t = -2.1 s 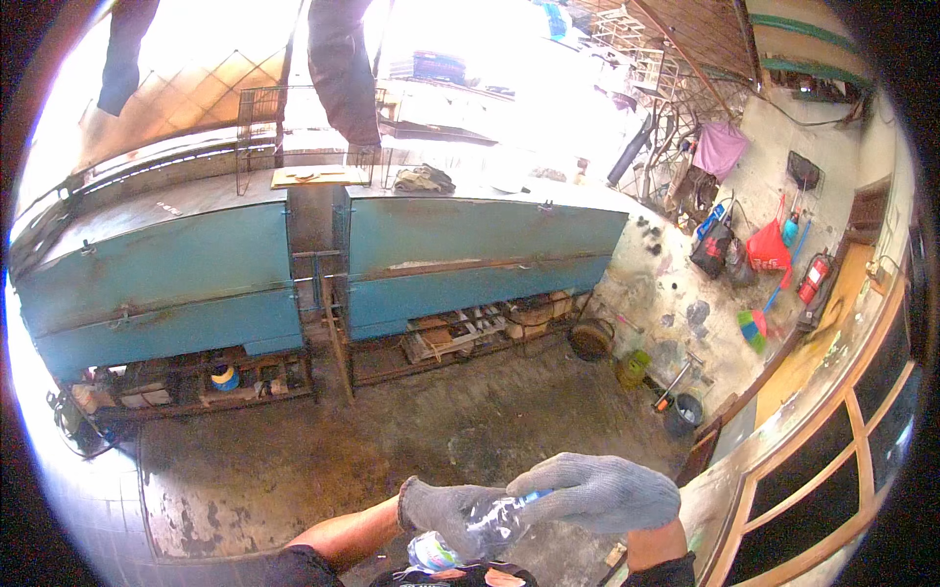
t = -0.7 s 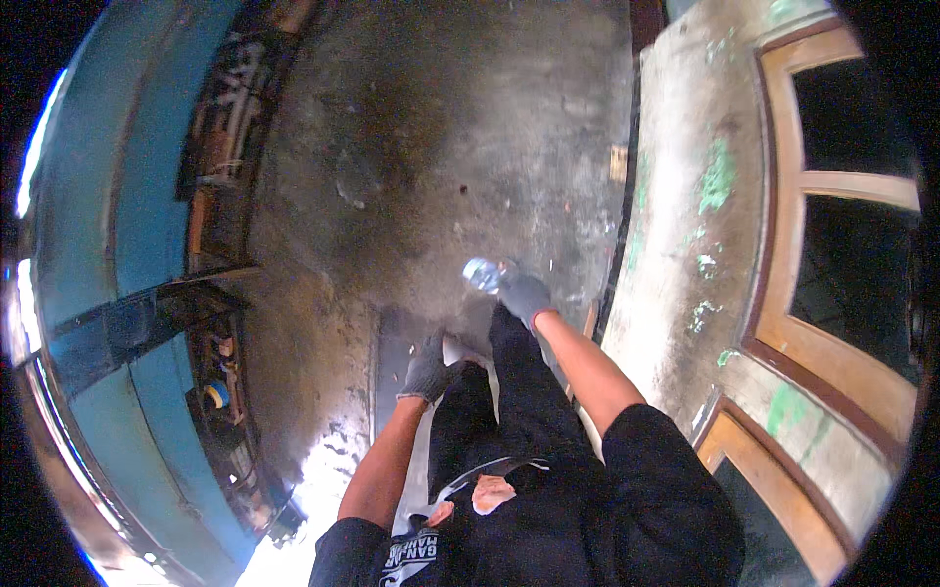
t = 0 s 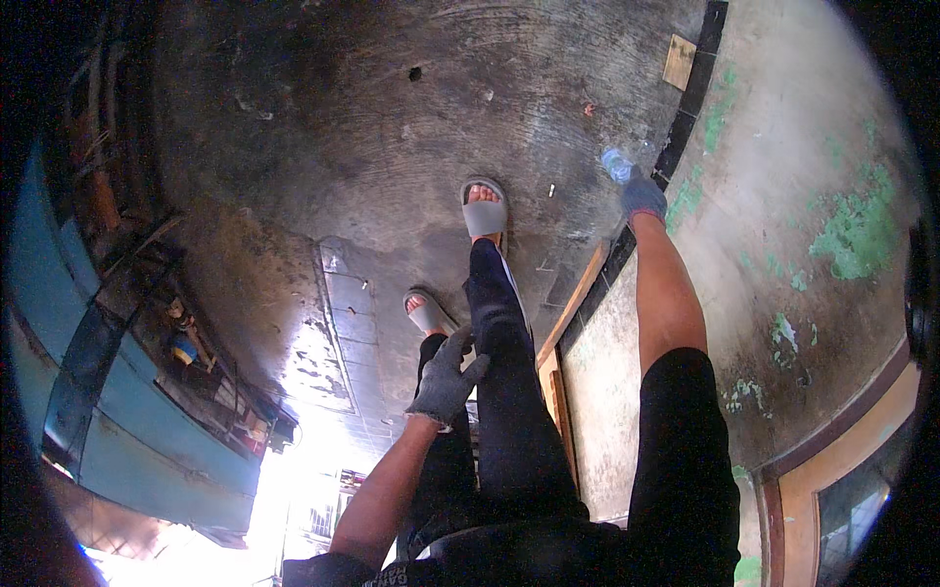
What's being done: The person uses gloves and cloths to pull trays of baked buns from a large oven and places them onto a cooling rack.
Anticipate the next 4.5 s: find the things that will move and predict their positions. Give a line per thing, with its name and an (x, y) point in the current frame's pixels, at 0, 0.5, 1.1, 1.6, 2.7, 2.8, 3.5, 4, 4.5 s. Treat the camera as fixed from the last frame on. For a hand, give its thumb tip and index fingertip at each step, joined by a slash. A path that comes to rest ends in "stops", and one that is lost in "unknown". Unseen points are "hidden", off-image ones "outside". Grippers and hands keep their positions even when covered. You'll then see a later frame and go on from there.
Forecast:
blue-grey cloth: hidden hidden (474, 411) (474, 411) (474, 411) (474, 411) (472, 456) (415, 545) (440, 555)
dark brown cloth: hidden hidden hidden hidden hidden hidden (486, 449) (429, 543) hidden
left hand: (486, 359)/(467, 331) (433, 386)/(430, 373) (359, 460)/(372, 447) (426, 453)/(425, 443) (480, 409)/(477, 409) (480, 403)/(477, 403) (463, 453)/(470, 446) (440, 551)/(442, 543) (432, 551)/(428, 544)
right hand: (624, 180)/(635, 166) (485, 262)/(481, 233) (276, 391)/(279, 381) (261, 386)/(257, 379) (393, 470)/(393, 470) (394, 470)/(392, 471) (412, 475)/(411, 470) (429, 546)/(435, 541) (443, 566)/(436, 565)

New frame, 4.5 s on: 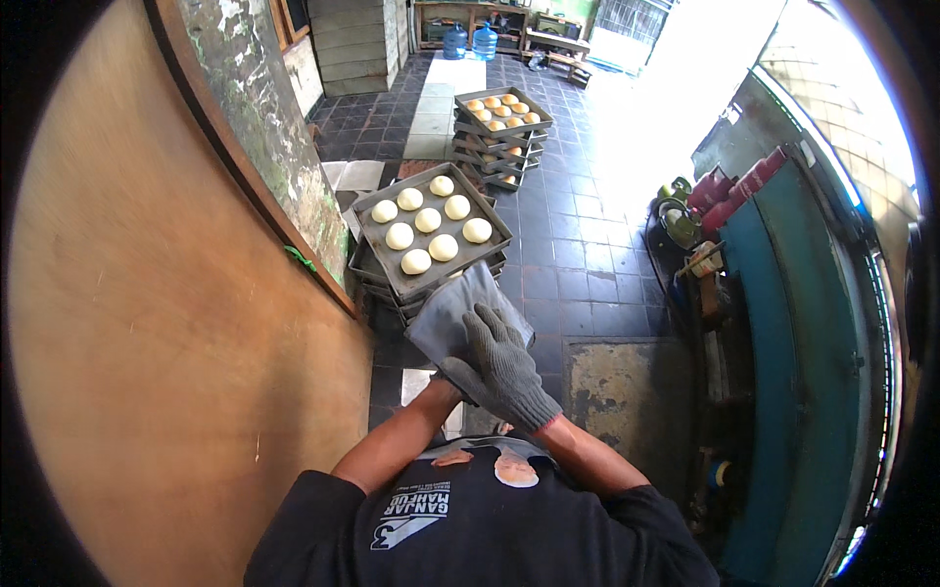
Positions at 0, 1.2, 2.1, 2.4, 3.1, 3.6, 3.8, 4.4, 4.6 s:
blue-grey cloth: (458, 311) (649, 292) (720, 254) (732, 201) (721, 167) (704, 170) (705, 179) (694, 209) (680, 191)
dark brown cloth: hidden (613, 294) (638, 191) (642, 166) (667, 131) (670, 121) (667, 127) (675, 133) (671, 135)
left hand: (481, 314)/(490, 301) (622, 264)/(639, 273) (653, 198)/(657, 203) (648, 167)/(650, 170) (676, 131)/(677, 131) (679, 125)/(674, 126) (675, 129)/(666, 130) (683, 136)/(677, 137) (679, 138)/(675, 140)
right hand: (448, 365)/(471, 315) (634, 291)/(619, 279) (734, 254)/(726, 244) (751, 206)/(737, 196) (730, 158)/(720, 158) (713, 180)/(716, 181) (706, 189)/(706, 191) (689, 211)/(689, 212) (677, 194)/(677, 195)

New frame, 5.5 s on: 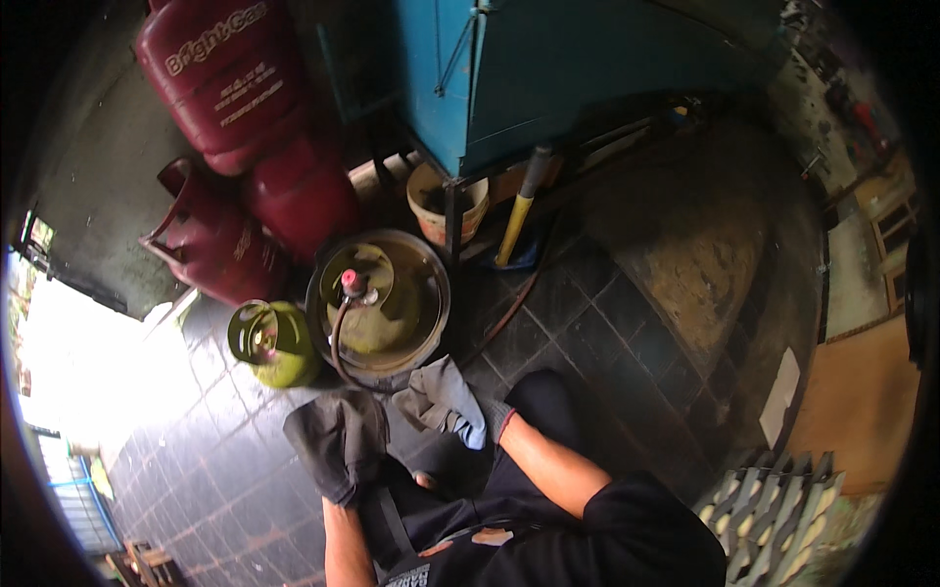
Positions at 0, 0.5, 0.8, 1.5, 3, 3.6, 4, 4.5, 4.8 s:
blue-grey cloth: (442, 401) (423, 392) (428, 387) (437, 382) (446, 404) (768, 429) hidden hidden (884, 217)
dark brown cloth: (339, 437) (342, 437) (346, 438) (352, 432) (364, 423) (528, 585) hidden hidden hidden
left hand: (358, 426)/(335, 415) (349, 412)/(336, 409) (359, 414)/(344, 408) (373, 409)/(353, 397) (395, 426)/(383, 398) (668, 444)/(634, 496) unknown
right hand: (435, 399)/(438, 397) (405, 369)/(408, 362) (430, 402)/(412, 374) (416, 390)/(424, 372) (451, 412)/(455, 401) (777, 446)/(762, 440) unknown

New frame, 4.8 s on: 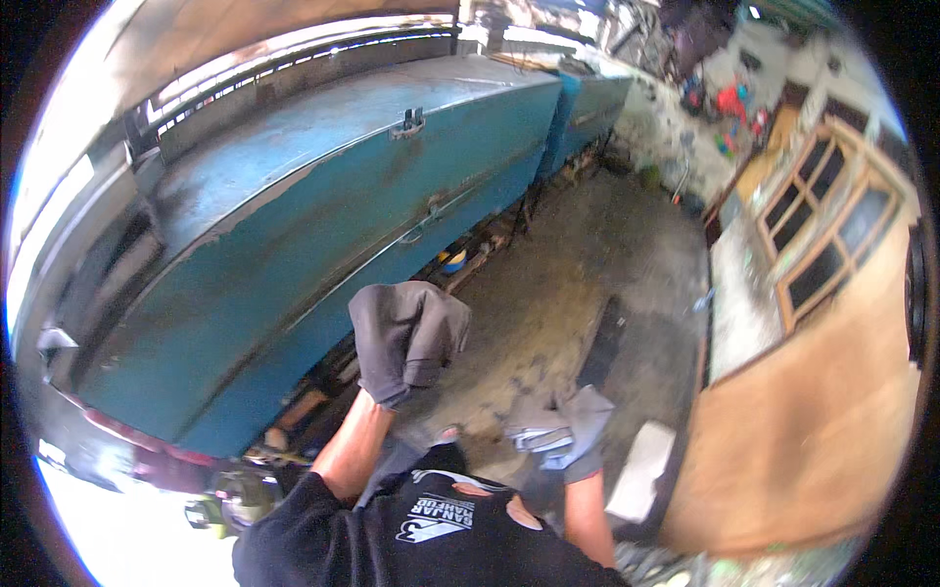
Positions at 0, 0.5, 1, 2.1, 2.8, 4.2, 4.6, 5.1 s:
blue-grey cloth: (560, 426) (486, 208) (470, 156) (524, 274) (522, 285) (461, 214) (444, 258) (446, 306)
dark brown cloth: (407, 336) (412, 183) (429, 169) (494, 327) (479, 393) (425, 208) (450, 285) (462, 337)
long teal oven door with handle: (389, 188) (389, 188) (395, 189) (405, 296) (380, 201) stops
left hand: (425, 311)/(421, 305) (415, 155)/(419, 176) (424, 151)/(424, 157) (483, 325)/(468, 320) (466, 375)/(473, 380) (385, 191)/(425, 188) (428, 266)/(431, 266) (443, 329)/(435, 324)
right hand: (553, 402)/(547, 403) (483, 190)/(475, 200) (461, 144)/(460, 153) (502, 280)/(499, 285) (498, 289)/(496, 293) (437, 206)/(436, 215) (440, 253)/(440, 262) (461, 317)/(445, 317)

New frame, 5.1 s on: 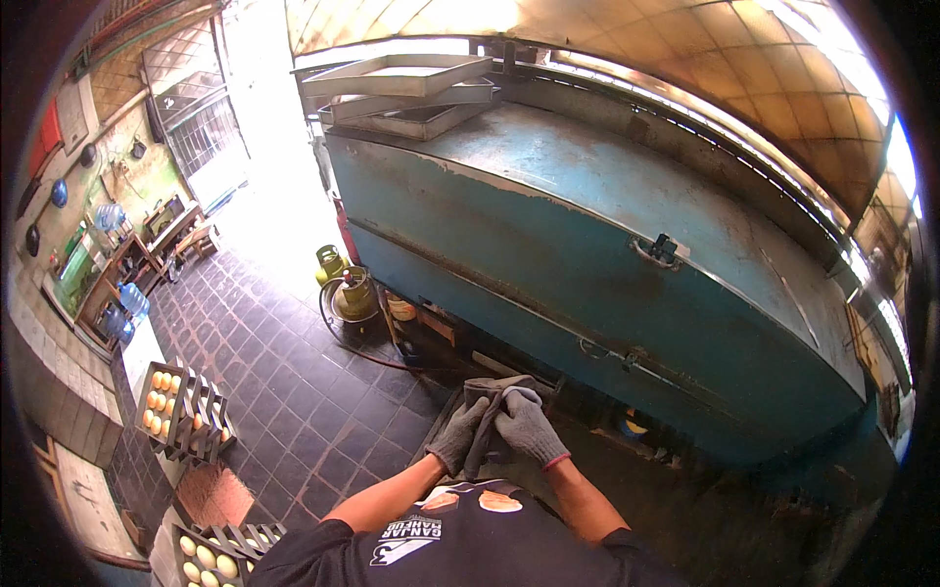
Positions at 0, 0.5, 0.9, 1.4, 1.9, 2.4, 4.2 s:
blue-grey cloth: (508, 399) (439, 463) (486, 480) (565, 498) (569, 468) (566, 413) outside
dark brown cloth: (477, 423) (407, 464) (445, 492) (534, 503) (535, 491) (533, 426) outside
long flat metal spatula: (797, 308) (797, 308) (795, 306) (793, 304) (791, 302) (795, 287) hidden
left hand: (481, 401)/(494, 397) (454, 468)/(456, 441) (486, 490)/(491, 462) (556, 511)/(559, 486) (576, 465)/(577, 443) (576, 407)/(584, 390) outside
right hand: (492, 413)/(493, 400) (467, 493)/(472, 476) outside outside (814, 335)/(815, 334) (814, 326)/(810, 328) unknown

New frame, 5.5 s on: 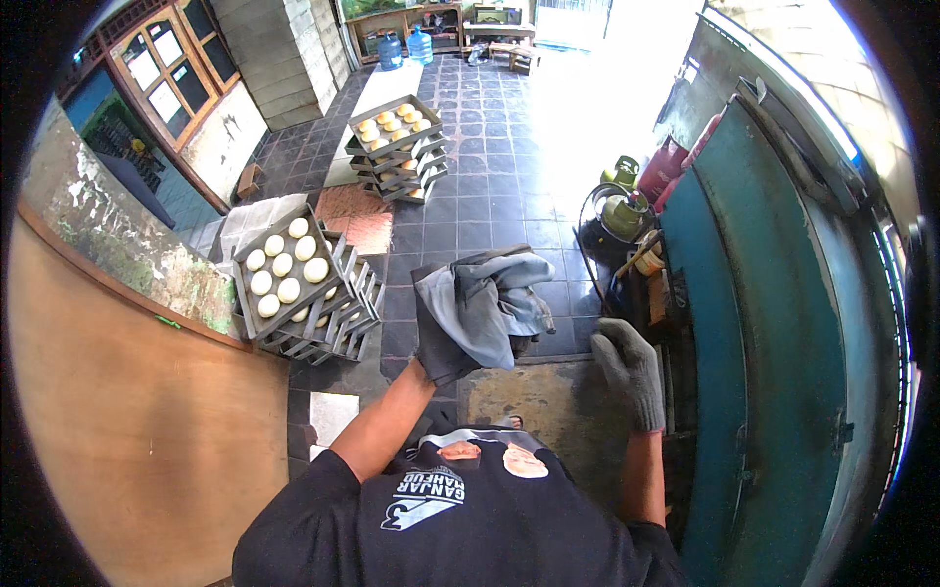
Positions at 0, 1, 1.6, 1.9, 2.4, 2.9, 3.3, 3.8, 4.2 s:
blue-grey cloth: (491, 304) (659, 277) (654, 437) (685, 506) (841, 461) (753, 534) (675, 533) (643, 519) (772, 379)
dark brown cloth: (442, 338) (573, 202) (644, 290) (710, 356) (830, 405) (822, 430) (703, 458) (657, 436) (707, 218)
long teal oven door with handle: (793, 411) (793, 411) (793, 411) (793, 411) (807, 443) (809, 436) (736, 424) (732, 393) (732, 393)
left hand: (501, 302)/(502, 272) (582, 225)/(601, 205) (660, 315)/(670, 313) (720, 380)/(723, 380) (848, 396)/(837, 423) (849, 394)/(833, 449) (738, 423)/(723, 452) (672, 428)/(676, 426) (731, 227)/(729, 243)
right hand: (594, 343)/(600, 329) (661, 267)/(667, 256) (670, 426)/(669, 425) (699, 482)/(705, 479) (857, 444)/(849, 449) (781, 524)/(775, 530) (695, 526)/(688, 516) (668, 494)/(656, 489) (791, 367)/(783, 365)

